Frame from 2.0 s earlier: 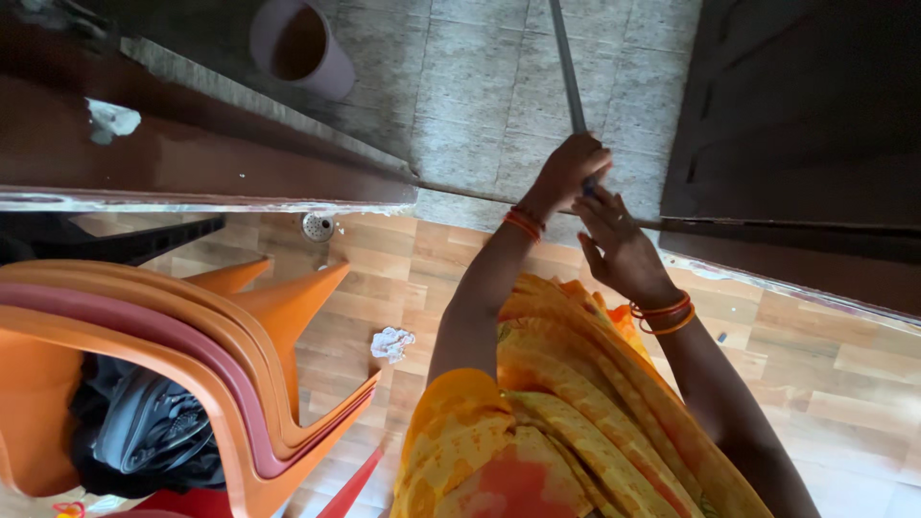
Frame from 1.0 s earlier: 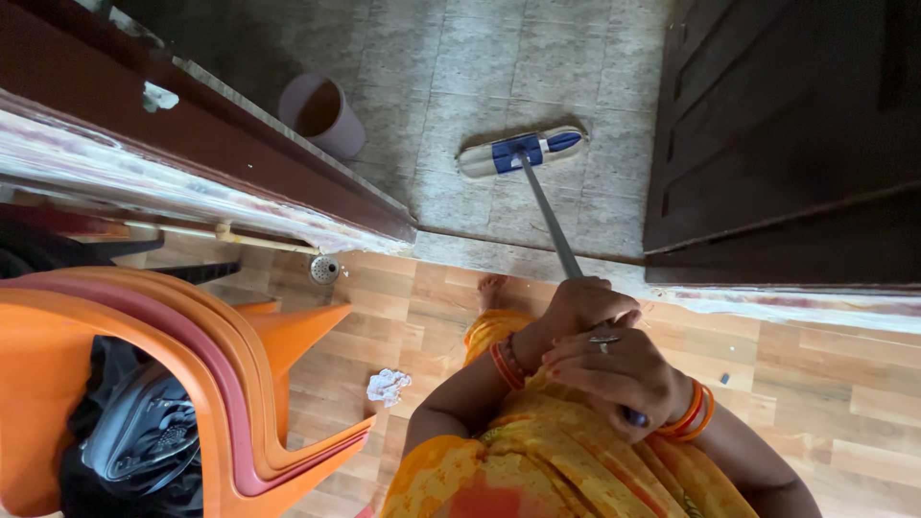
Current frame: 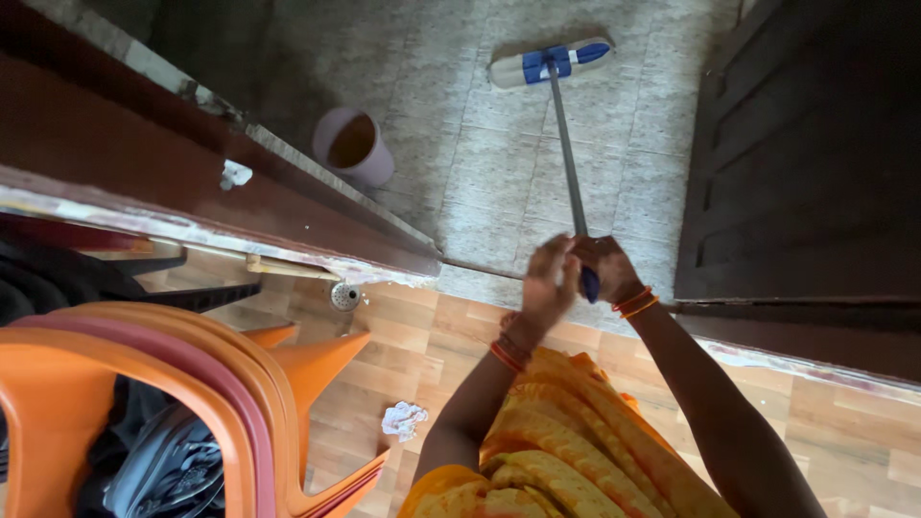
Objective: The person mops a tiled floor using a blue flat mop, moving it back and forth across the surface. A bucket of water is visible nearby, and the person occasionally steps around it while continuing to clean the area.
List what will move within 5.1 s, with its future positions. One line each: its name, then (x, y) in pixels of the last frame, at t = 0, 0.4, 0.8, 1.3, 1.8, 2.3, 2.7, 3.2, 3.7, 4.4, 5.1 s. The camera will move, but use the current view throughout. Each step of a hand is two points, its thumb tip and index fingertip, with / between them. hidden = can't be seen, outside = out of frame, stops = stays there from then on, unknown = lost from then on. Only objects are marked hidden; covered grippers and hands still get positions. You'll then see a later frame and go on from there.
blue flat mop with grey handle: (564, 135) (607, 250) (620, 251) (596, 116) (623, 201) (662, 310) (621, 189) (645, 132) (654, 236) (638, 156) (651, 247)
left hand: (572, 260)/(569, 244) (675, 423)/(700, 403) (683, 450)/(716, 437) (619, 272)/(627, 261) (677, 396)/(690, 391) outside (642, 342)/(651, 321) (653, 257)/(651, 244) (741, 424)/(749, 394) (694, 264)/(689, 235) (713, 383)/(703, 368)
right hand: (571, 269)/(571, 258) (590, 366)/(591, 352) (608, 358)/(606, 344) (592, 234)/(589, 218) (625, 331)/(634, 328) (641, 417)/(657, 415) (628, 330)/(639, 293) (630, 309)/(659, 262) (734, 431)/(710, 411) (701, 306)/(681, 299) (726, 431)/(714, 418)

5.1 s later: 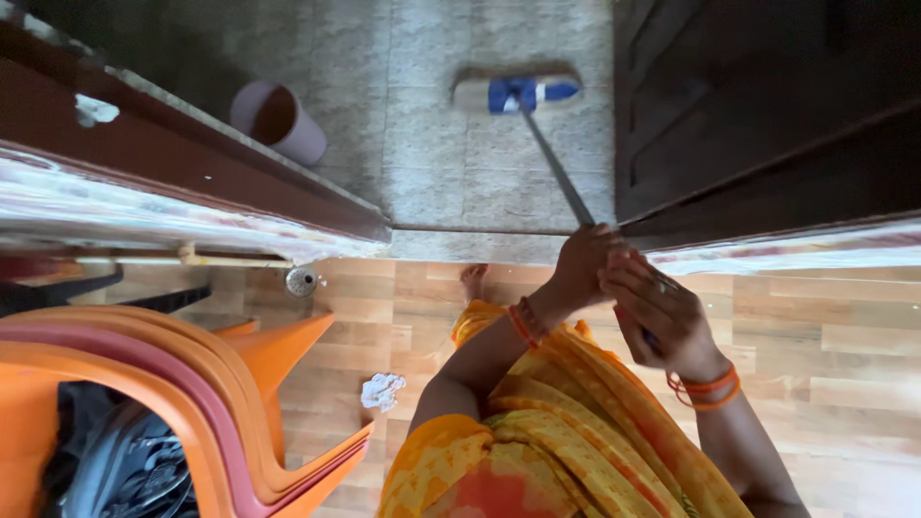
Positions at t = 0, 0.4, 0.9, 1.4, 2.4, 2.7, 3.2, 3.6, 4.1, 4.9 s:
blue flat mop with grey handle: (545, 150) (567, 219) (531, 120) (518, 106) (500, 111) (482, 68) (509, 145) (542, 223) (484, 108) (484, 130)
left hand: (630, 275)/(620, 263) (701, 344)/(647, 343) (606, 234)/(578, 244) (563, 247)/(560, 241) (593, 230)/(588, 219) (526, 200)/(529, 184) (601, 260)/(595, 245) (678, 315)/(669, 313) (571, 212)/(563, 208) (574, 232)/(571, 225)
right hand: (624, 298)/(611, 287) (697, 420)/(676, 400) (582, 276)/(556, 262) (546, 293)/(547, 284) (564, 254)/(545, 238) (523, 243)/(514, 229) (582, 295)/(572, 266) (666, 388)/(651, 389) (547, 248)/(524, 238) (564, 276)/(555, 239)

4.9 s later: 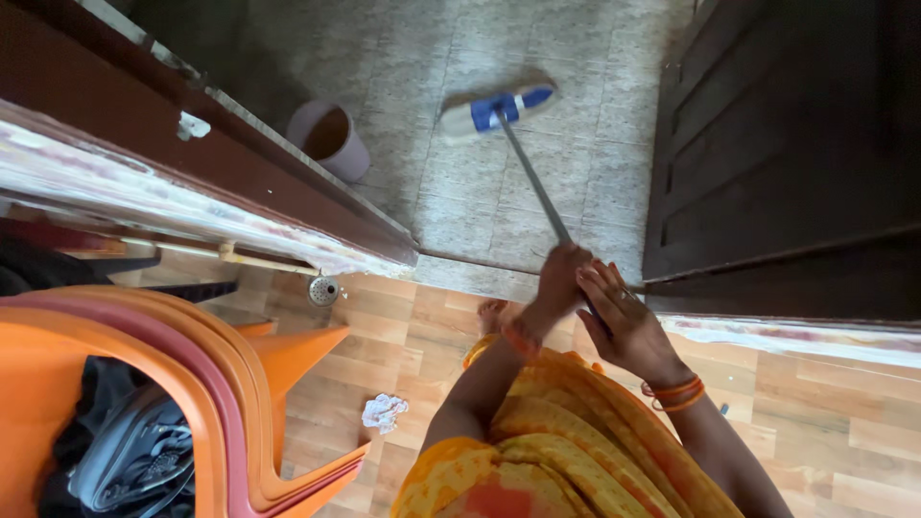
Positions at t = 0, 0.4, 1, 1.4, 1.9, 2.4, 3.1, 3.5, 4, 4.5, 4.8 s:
blue flat mop with grey handle: (527, 167) (564, 262) (508, 136) (516, 135) (604, 257) (613, 192) (590, 115) (593, 209) (614, 321) (561, 164) (555, 135)
left hand: (598, 275)/(596, 268) (675, 357)/(660, 357) (563, 227)/(562, 225) (570, 236)/(562, 222) (698, 362)/(692, 361) (695, 312)/(667, 315) (595, 231)/(605, 231) (622, 335)/(626, 330) (681, 417)/(672, 420) (590, 259)/(582, 263) (568, 246)/(581, 238)
right hand: (587, 315)/(583, 277) (655, 431)/(628, 426) (556, 286)/(542, 282) (556, 285)/(542, 282) (703, 454)/(676, 449) (670, 383)/(649, 354) (568, 275)/(570, 273) (624, 399)/(618, 389) outside (561, 328)/(547, 318) (544, 306)/(544, 296)

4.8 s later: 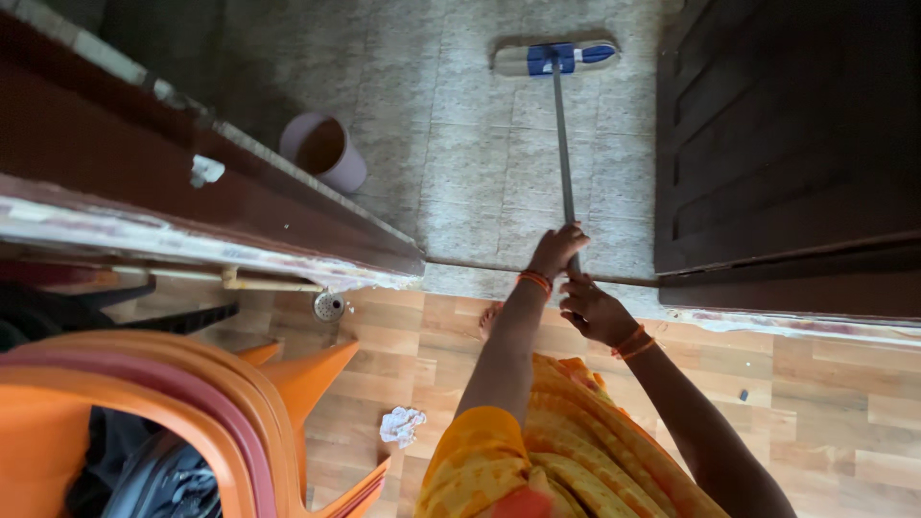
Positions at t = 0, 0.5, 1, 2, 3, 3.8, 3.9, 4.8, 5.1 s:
blue flat mop with grey handle: (563, 138) (573, 254) (590, 268) (594, 225) (582, 151) (599, 270) (612, 301) (531, 144) (537, 161)
left hand: (580, 247)/(593, 238) (640, 357)/(636, 350) (670, 386)/(643, 388) (656, 336)/(649, 333) (632, 258)/(623, 261) (671, 383)/(667, 372) (698, 411)/(695, 402) (560, 264)/(571, 244) (582, 286)/(582, 276)
right hand: (565, 314)/(565, 305) (635, 449)/(631, 434) (628, 487)/(623, 461) (635, 397)/(634, 382) (612, 312)/(595, 288) (673, 457)/(663, 434) (706, 507)/(681, 477) (551, 312)/(553, 298) (573, 340)/(572, 328)

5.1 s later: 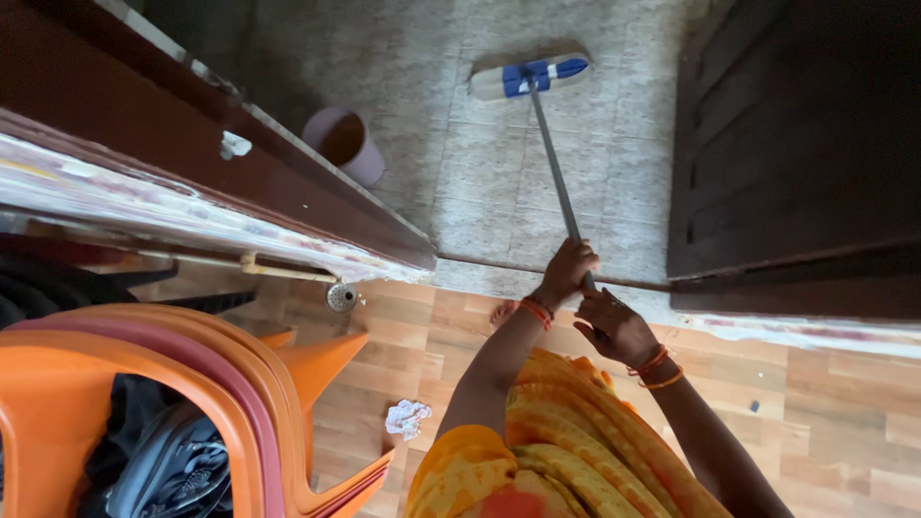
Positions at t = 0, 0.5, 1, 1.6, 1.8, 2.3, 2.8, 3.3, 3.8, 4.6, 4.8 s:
blue flat mop with grey handle: (551, 152) (622, 294) (617, 210) (591, 152) (599, 160) (656, 247) (637, 190) (603, 141) (642, 248) (615, 159) (590, 137)
left hand: (591, 280)/(592, 269) (743, 415)/(712, 415) (713, 336)/(680, 338) (613, 255)/(613, 239) (635, 266)/(628, 252) (756, 403)/(736, 395) (692, 321)/(675, 319) (595, 265)/(606, 261) (706, 373)/(697, 367) (652, 296)/(644, 282) (598, 270)/(607, 259)
right hand: (579, 327)/(579, 314) outside/(720, 516) (702, 419)/(670, 401) (588, 286)/(593, 288) (608, 299)/(613, 301) (741, 474)/(717, 466) (665, 356)/(651, 352) (601, 340)/(595, 313) (710, 421)/(687, 399) (637, 332)/(619, 318) (601, 321)/(596, 300)

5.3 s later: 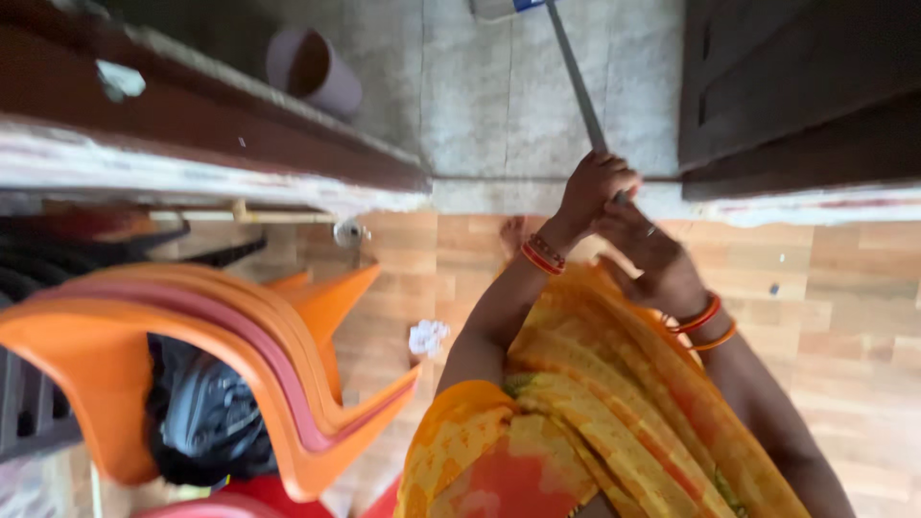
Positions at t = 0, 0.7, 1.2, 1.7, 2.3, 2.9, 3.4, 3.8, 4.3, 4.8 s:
blue flat mop with grey handle: (573, 69) (558, 114) (536, 9) (543, 77) (570, 186) (516, 75) (519, 81) (550, 179) (543, 121) (533, 21)
left hand: (637, 207)/(624, 194) (699, 262)/(678, 259) (589, 149)/(582, 146) (625, 219)/(622, 213) (700, 319)/(703, 311) (597, 176)/(585, 185) (582, 212)/(584, 204) (673, 286)/(655, 291) (649, 229)/(633, 236) (580, 160)/(585, 140)
right hand: (607, 250)/(600, 227) (636, 333)/(622, 321) (576, 198)/(557, 172) (597, 269)/(593, 234) (684, 396)/(665, 393) (568, 263)/(552, 256) (562, 281)/(559, 276) (648, 421)/(629, 406) (616, 331)/(608, 332) (561, 213)/(561, 210)

